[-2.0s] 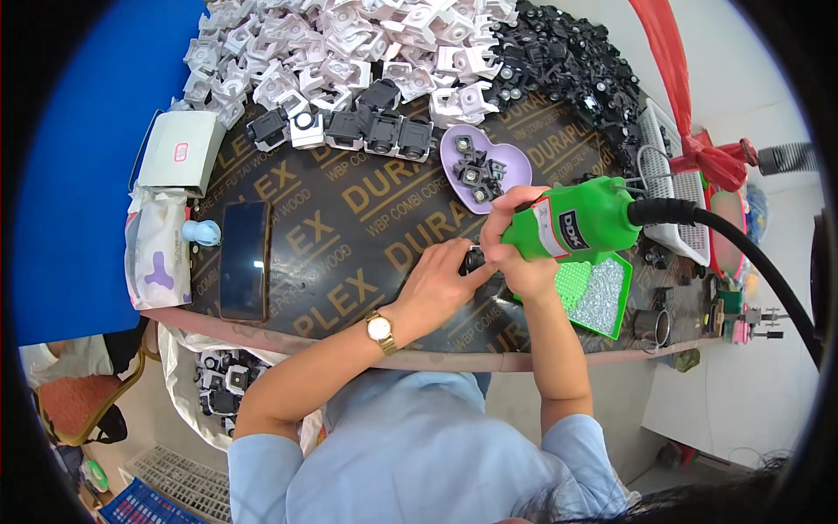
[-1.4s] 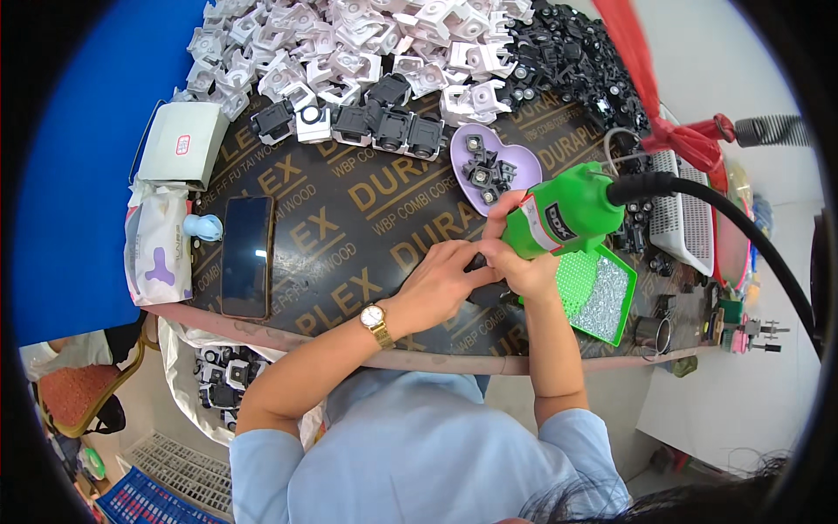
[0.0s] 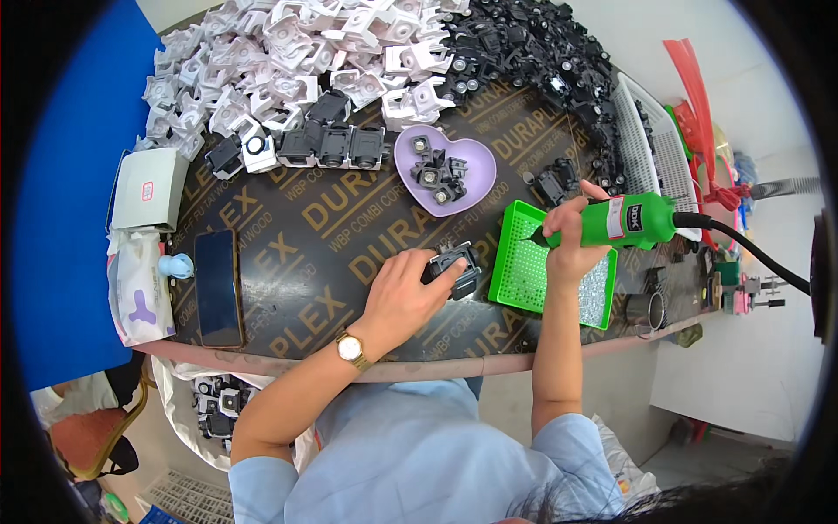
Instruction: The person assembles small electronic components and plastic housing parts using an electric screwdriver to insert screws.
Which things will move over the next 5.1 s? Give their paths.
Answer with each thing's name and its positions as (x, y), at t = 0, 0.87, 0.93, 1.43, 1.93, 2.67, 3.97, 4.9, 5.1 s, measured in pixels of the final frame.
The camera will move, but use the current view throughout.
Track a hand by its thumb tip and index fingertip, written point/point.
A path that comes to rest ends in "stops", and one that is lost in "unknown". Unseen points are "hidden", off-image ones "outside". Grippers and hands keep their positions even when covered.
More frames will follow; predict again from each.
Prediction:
green electric screwdriver: (613, 223) (618, 271) (609, 276) (568, 248) (576, 237) (631, 241) (593, 298) (549, 271) (555, 247)
right hand: (570, 209)/(585, 181) (596, 280)/(589, 214) (573, 286)/(573, 216) (481, 268)/(505, 215) (500, 231)/(529, 208) (596, 232)/(605, 199) (527, 324)/(539, 241) (458, 259)/(486, 236) (472, 244)/(498, 217)

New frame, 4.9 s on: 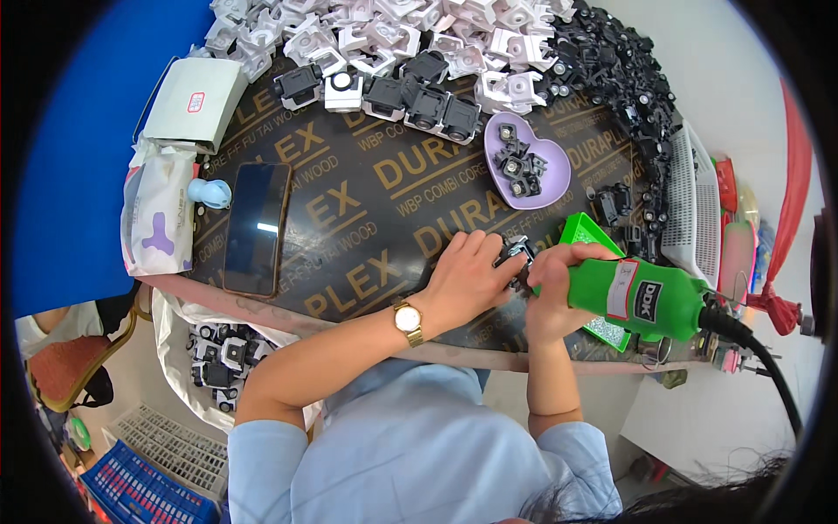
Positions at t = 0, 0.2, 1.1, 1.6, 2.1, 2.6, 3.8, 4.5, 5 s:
green electric screwdriver: (623, 292) (632, 273) (684, 276) (640, 256) (661, 274) (679, 307) (663, 253) (671, 277) (675, 285)
black and white plastic assembly: (513, 255) (516, 259) (488, 256) hidden hidden hidden hidden hidden hidden
black and white plastic assembly: (460, 119) (460, 119) (460, 119) (460, 119) (460, 119) (460, 119) (460, 119) (459, 126) (470, 187)
black and white plastic assembly: (426, 109) (426, 109) (426, 109) (426, 109) (426, 109) (426, 109) (426, 109) (432, 127) (438, 143)
left hand: (502, 288)/(520, 260) (501, 291)/(520, 260) (475, 254)/(492, 239) (254, 337)/(260, 301) (234, 325)/(193, 302) (198, 367)/(191, 353) (412, 284)/(425, 247) (434, 144)/(464, 112) (455, 209)/(458, 189)
right hand: (544, 260)/(575, 245) (560, 249)/(586, 230) (649, 278)/(655, 228) (601, 249)/(627, 225) (623, 260)/(647, 238) (650, 281)/(673, 258) (624, 238)/(643, 225) (637, 252)/(658, 241) (643, 264)/(662, 246)

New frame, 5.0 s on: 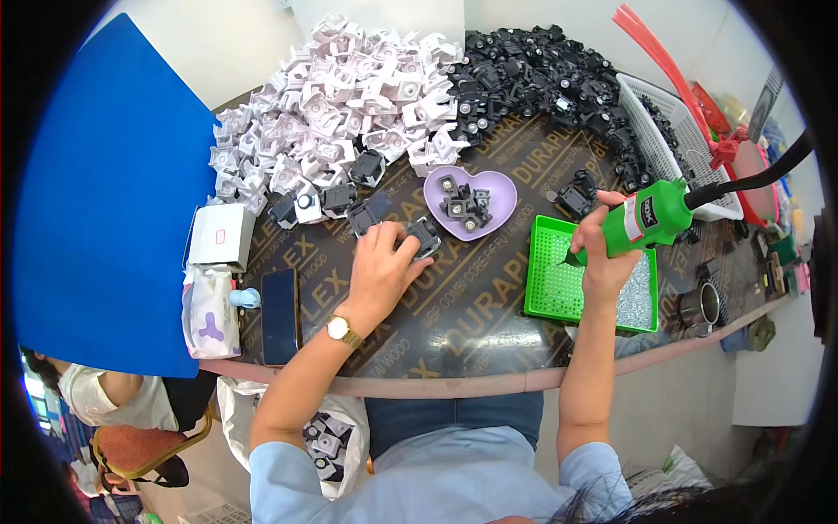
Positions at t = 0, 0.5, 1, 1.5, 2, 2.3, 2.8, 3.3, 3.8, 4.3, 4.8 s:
green electric screwdriver: (636, 221) (635, 222) (649, 231) (591, 190) (535, 179) (525, 180) (521, 188) (571, 186) (612, 203) (603, 204) (555, 192)
black and white plastic assembly: (420, 238) (417, 236) (457, 271) (486, 281) (486, 280) (485, 281) (487, 289) stops
left hand: (421, 261)/(412, 244) (410, 254)/(409, 224) (437, 291)/(451, 267) (468, 301)/(489, 275) stops
right hand: (584, 222)/(602, 194) (583, 223)/(601, 195) (591, 228)/(611, 198) (525, 218)/(528, 169) (474, 224)/(487, 177) (466, 230)/(480, 195) (460, 226)/(483, 199) (499, 204)/(517, 170) (559, 211)/(574, 189) (546, 214)/(568, 187) (478, 221)/(484, 182)

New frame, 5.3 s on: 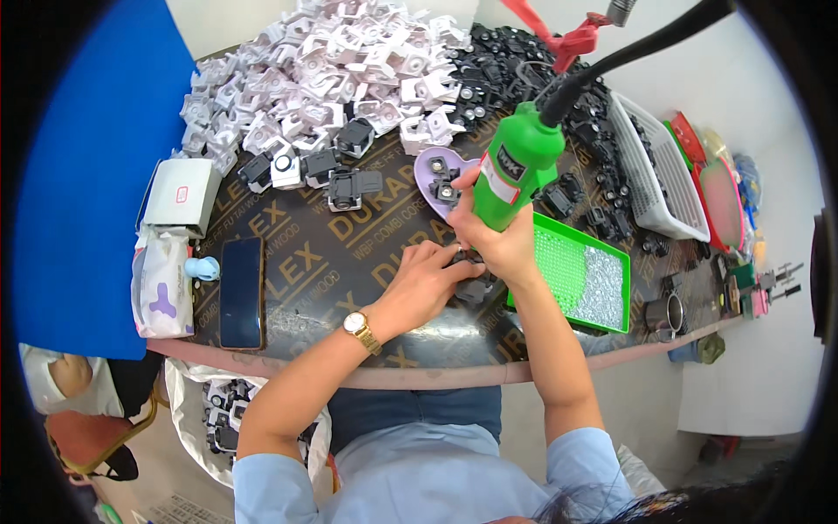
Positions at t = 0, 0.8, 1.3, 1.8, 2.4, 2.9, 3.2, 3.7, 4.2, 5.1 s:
green electric screwdriver: (513, 170) (523, 184) (642, 233) (616, 214) (610, 213) (637, 234) (603, 227) (578, 203) (582, 217) (619, 231)
left hand: (443, 288)/(476, 273) (465, 293)/(481, 276) (460, 296)/(477, 268) (461, 301)/(475, 269) (464, 304)/(474, 269) (468, 303)/(477, 269) (469, 303)/(478, 269) (470, 305)/(479, 272) (472, 308)/(479, 273) (466, 303)/(479, 270)
right hand: (446, 216)/(455, 181) (455, 206)/(480, 172) (595, 220)/(607, 198) (564, 213)/(579, 193) (561, 214)/(572, 198) (596, 236)/(589, 186) (540, 240)/(543, 186) (497, 233)/(511, 194) (509, 216)/(529, 198) (594, 245)/(594, 192)

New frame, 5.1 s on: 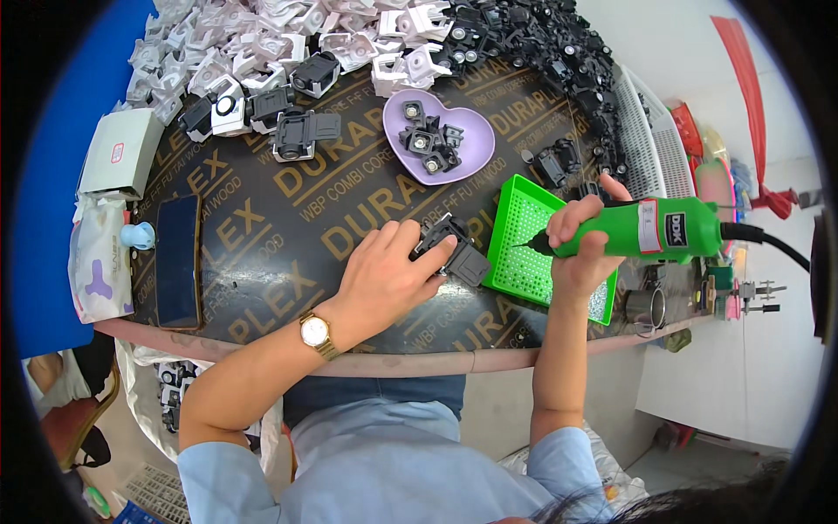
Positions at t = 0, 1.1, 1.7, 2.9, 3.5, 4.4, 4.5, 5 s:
green electric screwdriver: (635, 228) (645, 262) (605, 254) (582, 252) (610, 229) (570, 159) (554, 154) (553, 159)
left hand: (434, 278)/(454, 243) (437, 279)/(452, 241) (435, 281)/(451, 242) (439, 275)/(456, 243) (427, 271)/(460, 244) (426, 265)/(461, 252) stops
right hand: (606, 241)/(607, 172) (625, 324)/(609, 174) (553, 329)/(534, 175) (478, 233)/(512, 194) (543, 255)/(541, 145) (446, 189)/(481, 151) (440, 199)/(473, 155) (440, 188)/(465, 152)

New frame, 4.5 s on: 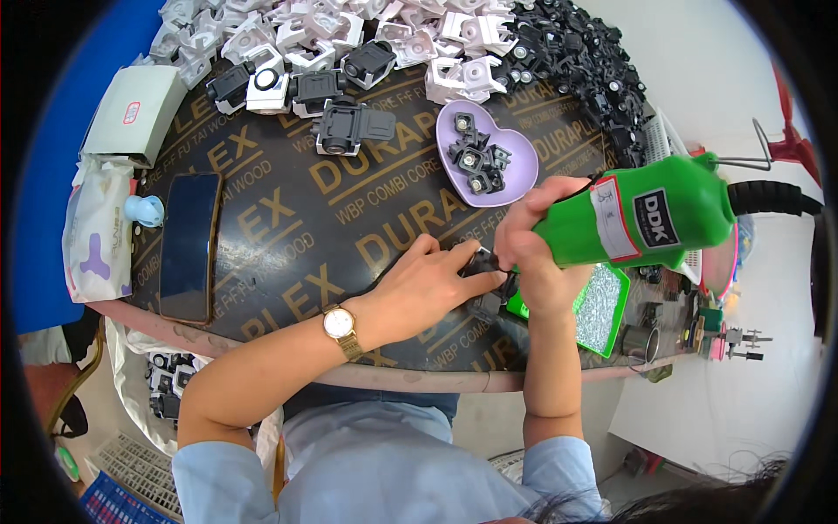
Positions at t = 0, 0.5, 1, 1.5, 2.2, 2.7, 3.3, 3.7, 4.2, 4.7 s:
green electric screwdriver: (621, 216) (614, 216) (693, 328) (663, 277) (657, 274) (683, 320) (694, 298) (663, 255) (628, 211) (626, 224)
black and white plastic assembly: (487, 279) (486, 281) (464, 294) (171, 394) hidden hidden hidden hidden hidden hidden
black and white plastic assembly: (348, 127) (348, 127) (348, 127) (348, 127) (348, 127) (348, 127) (449, 261) (452, 266) stops
left hand: (459, 287)/(493, 283) (455, 288)/(496, 279) (430, 305)/(468, 295) (145, 393)/(159, 347) (183, 400)/(153, 362) (323, 194)/(299, 159) (413, 277)/(451, 258) (424, 275)/(457, 260) (429, 275)/(457, 260) (430, 280)/(462, 261)
right hand: (507, 235)/(543, 197) (503, 220)/(535, 191) (658, 315)/(674, 256) (619, 267)/(633, 228) (597, 262)/(619, 235) (656, 319)/(665, 261) (662, 308)/(646, 211) (572, 246)/(588, 170) (514, 223)/(535, 171) (526, 237)/(556, 189)

